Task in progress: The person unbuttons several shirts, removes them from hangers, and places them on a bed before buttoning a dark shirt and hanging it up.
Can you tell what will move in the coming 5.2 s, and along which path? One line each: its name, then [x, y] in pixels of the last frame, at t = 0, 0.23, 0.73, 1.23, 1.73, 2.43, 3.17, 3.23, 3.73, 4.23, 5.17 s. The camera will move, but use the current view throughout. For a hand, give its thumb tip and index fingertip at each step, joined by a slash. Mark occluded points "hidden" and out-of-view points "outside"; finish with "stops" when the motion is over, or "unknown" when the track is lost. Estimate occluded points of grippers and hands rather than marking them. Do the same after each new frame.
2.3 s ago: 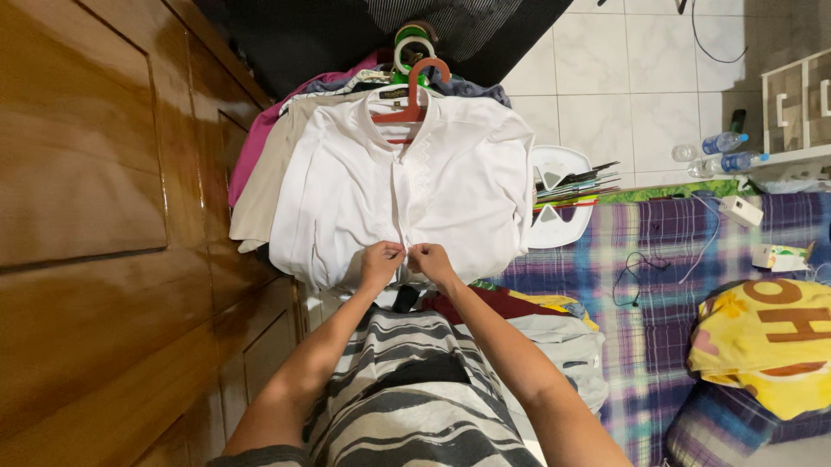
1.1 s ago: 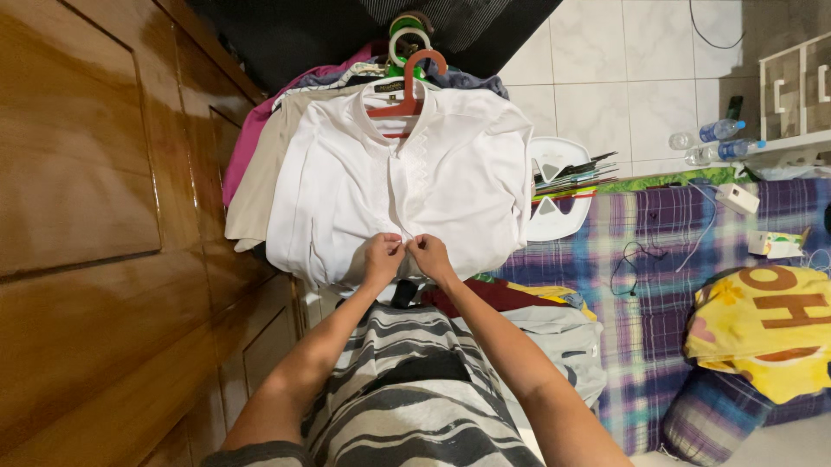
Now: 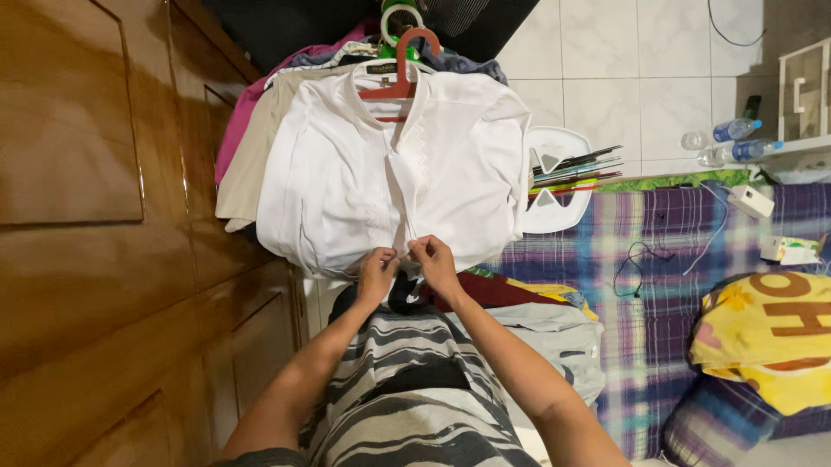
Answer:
right hand: [412, 243]/[412, 248] [412, 236]/[410, 242] [398, 271]/[403, 269] [400, 270]/[404, 271] [417, 268]/[421, 269] [394, 280]/[396, 259] [391, 278]/[395, 267] [392, 276]/[396, 266] [391, 276]/[403, 268] [403, 261]/[403, 262] [402, 261]/[405, 262]

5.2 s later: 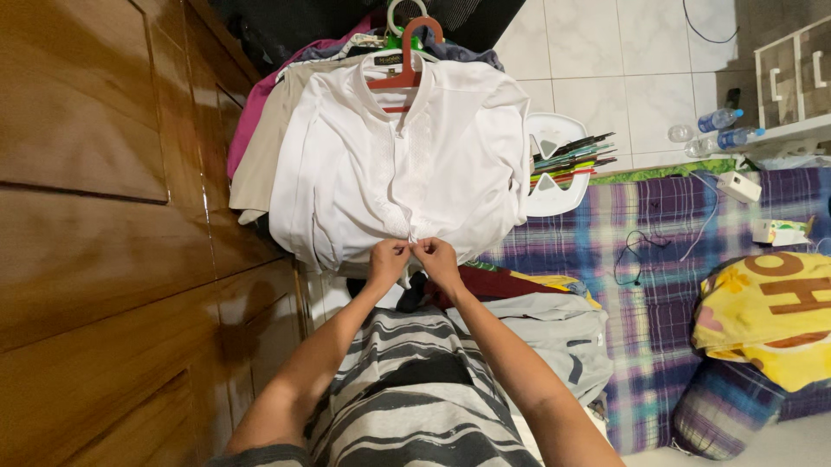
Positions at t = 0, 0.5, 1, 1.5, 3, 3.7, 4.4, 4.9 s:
left hand: [409, 246]/[407, 243] [409, 243]/[406, 242] [406, 244]/[408, 244] [409, 245]/[410, 247] [405, 244]/[398, 240] [405, 244]/[398, 246] [372, 236]/[366, 222] [408, 261]/[400, 252]
right hand: [416, 245]/[418, 247] [416, 244]/[419, 247] [415, 244]/[411, 248] [421, 243]/[419, 251] [410, 242]/[408, 242] [413, 245]/[412, 247] [437, 237]/[437, 241] [436, 229]/[435, 230]

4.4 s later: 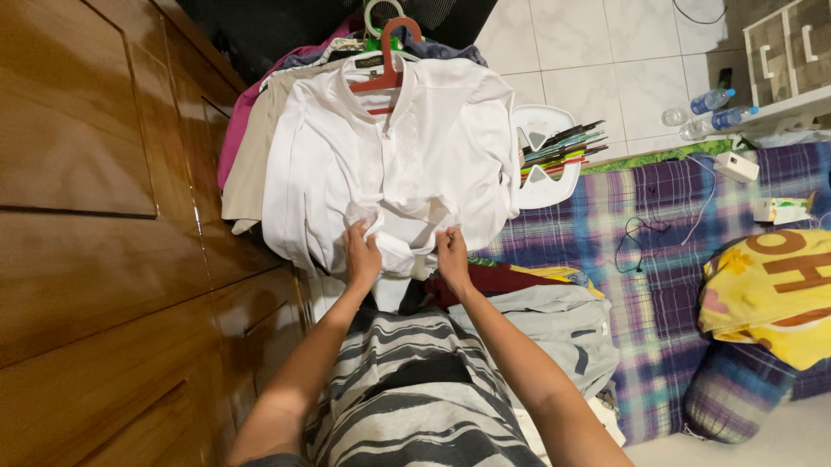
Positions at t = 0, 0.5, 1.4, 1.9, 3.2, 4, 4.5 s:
white button-up shirt: [388, 166] [390, 165] [392, 160] [391, 159] [395, 157] [407, 169] [407, 161]
left hand: [373, 235]/[366, 222] [411, 258]/[403, 250] [409, 248]/[401, 246] [404, 250]/[401, 246] [379, 267]/[384, 267] [395, 260]/[401, 249] [392, 203]/[397, 185]
right hand: [439, 232]/[440, 236] [437, 224]/[437, 225] [412, 245]/[420, 246] [415, 247]/[415, 254] [456, 226]/[451, 227] [426, 268]/[428, 267] [408, 217]/[407, 218]

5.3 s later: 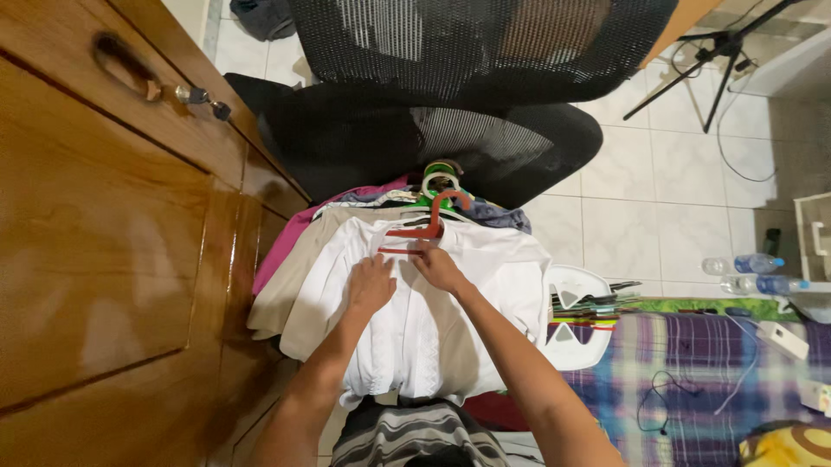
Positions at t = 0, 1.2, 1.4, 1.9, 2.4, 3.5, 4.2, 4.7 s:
white button-up shirt: [422, 309] [423, 321] [423, 358] stops
red plastic hanger: [430, 232] [422, 261] [420, 282] [396, 343] [427, 374] outside [731, 430] [693, 371]
left hand: [389, 278]/[386, 263] [358, 278]/[355, 275] [323, 291]/[353, 287] [365, 323]/[376, 304] [387, 364]/[401, 376] [580, 445]/[567, 449] [588, 413]/[585, 386] [595, 428]/[594, 398]
right hand: [417, 261]/[417, 245] [422, 295]/[414, 287] [416, 317]/[410, 309] [414, 358]/[410, 350] [461, 391]/[457, 372] outside/[647, 462] [678, 413]/[682, 413] [642, 363]/[647, 363]

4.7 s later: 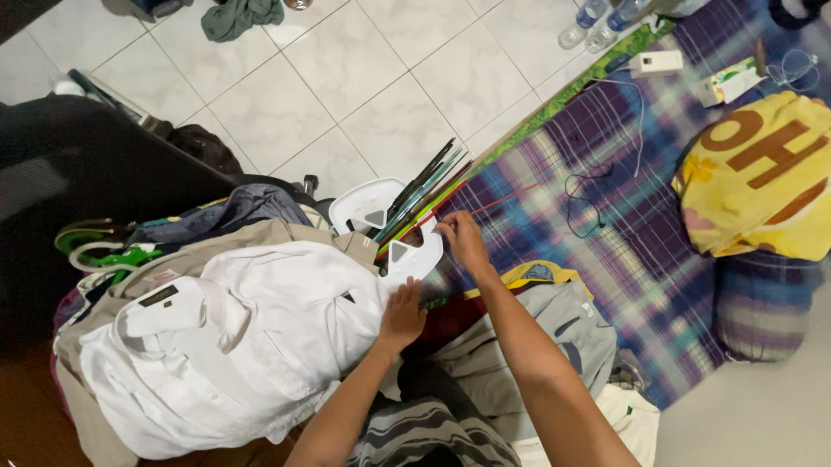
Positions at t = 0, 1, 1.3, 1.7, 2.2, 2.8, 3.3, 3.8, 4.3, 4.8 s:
white button-up shirt: [240, 340] [240, 340] [240, 340] [240, 340] [300, 299] [273, 320] [302, 305] [414, 394] outside outside
red plastic hanger: [465, 217] [441, 216] [469, 130] stops
left hand: [424, 311]/[416, 282] [420, 310]/[417, 292] [389, 319]/[392, 307] [280, 334]/[284, 324] [143, 313]/[110, 284] [174, 380]/[157, 363] [224, 455]/[222, 438] outside outside outside
right hand: [439, 226]/[448, 221] [434, 230]/[441, 218] [405, 285]/[405, 276] [328, 329]/[325, 319] [285, 279]/[267, 240] [224, 326]/[222, 252] [290, 352]/[290, 327] outside outside outside

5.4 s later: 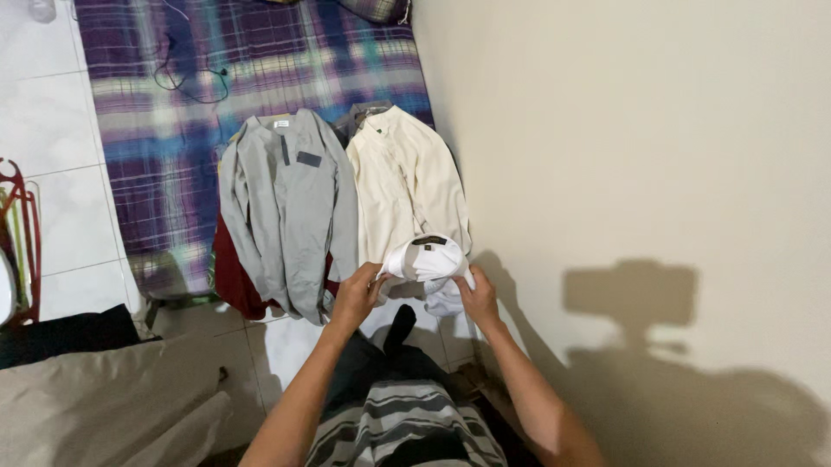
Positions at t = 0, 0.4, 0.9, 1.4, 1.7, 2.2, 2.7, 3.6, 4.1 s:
white button-up shirt: [426, 270] [428, 238] [412, 227] [404, 197] [410, 211] [410, 211] [410, 211] [410, 211] hidden
left hand: [389, 276]/[385, 266] [399, 224]/[394, 217] [387, 189]/[380, 191] [401, 176]/[389, 163] [404, 189]/[391, 173] [365, 286]/[361, 273] [253, 447]/[255, 428] outside outside
right hand: [456, 275]/[464, 271] [466, 229]/[473, 228] [442, 194]/[451, 194] [435, 178]/[437, 174] [421, 190]/[426, 176] [382, 250]/[378, 244] [275, 394]/[274, 389] outside outside

